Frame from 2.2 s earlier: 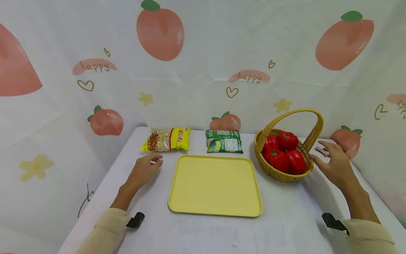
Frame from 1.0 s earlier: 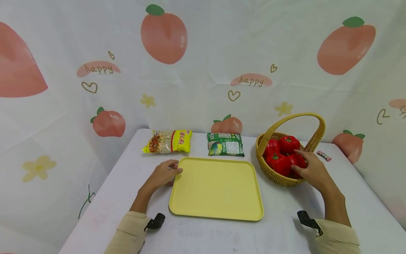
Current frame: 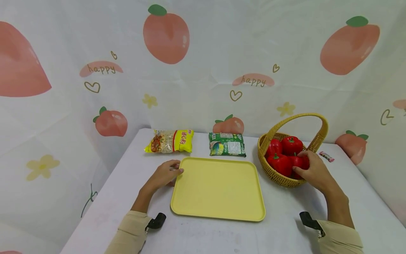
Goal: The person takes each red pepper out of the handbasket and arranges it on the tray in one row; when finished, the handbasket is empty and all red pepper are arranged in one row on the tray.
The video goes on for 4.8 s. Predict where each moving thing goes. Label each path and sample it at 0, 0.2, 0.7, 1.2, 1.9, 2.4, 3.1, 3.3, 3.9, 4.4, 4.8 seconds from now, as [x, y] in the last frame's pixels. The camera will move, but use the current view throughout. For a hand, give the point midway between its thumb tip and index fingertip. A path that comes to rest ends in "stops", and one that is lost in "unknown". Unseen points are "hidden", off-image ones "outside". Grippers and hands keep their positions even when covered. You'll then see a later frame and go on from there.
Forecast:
red bell pepper: [298, 164] [299, 164] [300, 164] [301, 163] [300, 151] [267, 154] [234, 164] [228, 164] [207, 164] [197, 163] [194, 163]
right hand: [296, 163] [296, 162] [297, 162] [302, 157] [305, 149] [271, 153] [236, 162] [229, 163] [207, 162] [198, 162] [195, 162]

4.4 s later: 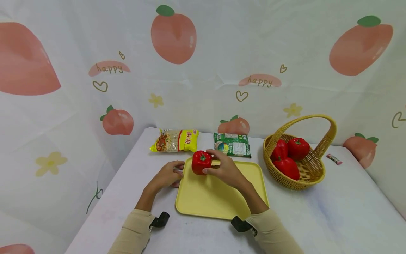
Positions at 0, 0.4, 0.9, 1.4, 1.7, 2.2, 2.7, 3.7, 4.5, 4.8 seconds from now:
right hand: [203, 162] [200, 162] [199, 163] [198, 164] [198, 164] [209, 157] [230, 153] [282, 148] [283, 159] [281, 160]

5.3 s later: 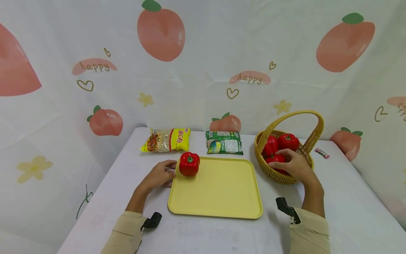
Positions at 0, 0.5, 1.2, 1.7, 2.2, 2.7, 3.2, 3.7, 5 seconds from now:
red bell pepper: [277, 163] [278, 162] [280, 155] [275, 152] [256, 151] [236, 154] [222, 160] [214, 163] [210, 164]
right hand: [272, 159] [274, 157] [281, 150] [279, 148] [259, 148] [237, 153] [223, 158] [215, 161] [211, 164]

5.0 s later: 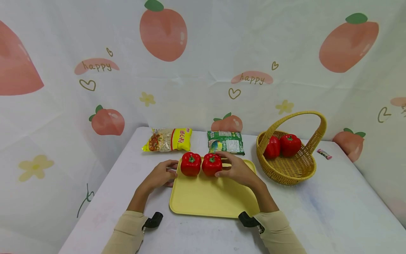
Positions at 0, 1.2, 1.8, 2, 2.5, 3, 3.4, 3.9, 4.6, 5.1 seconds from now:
right hand: [213, 164] [211, 164] [220, 160] [228, 156] [255, 147] [279, 143] [291, 138] [289, 135] [288, 139] [288, 141]

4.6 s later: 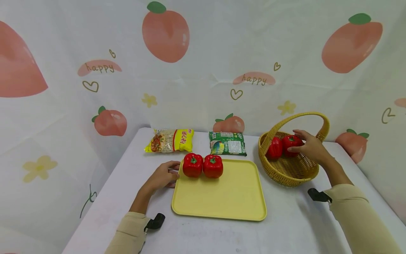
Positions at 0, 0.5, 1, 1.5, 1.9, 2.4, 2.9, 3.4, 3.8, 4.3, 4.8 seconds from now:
red bell pepper: [292, 145] [290, 147] [291, 148] [291, 148] [296, 149] [291, 152] [264, 159] [244, 161] [236, 163] [234, 165] [233, 166]
right hand: [290, 140] [290, 142] [291, 143] [292, 146] [299, 145] [294, 150] [265, 157] [244, 159] [236, 160] [234, 162] [232, 164]

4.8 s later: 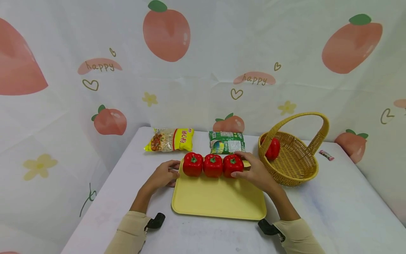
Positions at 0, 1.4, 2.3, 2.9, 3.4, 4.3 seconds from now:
right hand: [232, 164] [249, 160] [286, 146] [278, 139] [274, 140] [272, 143]

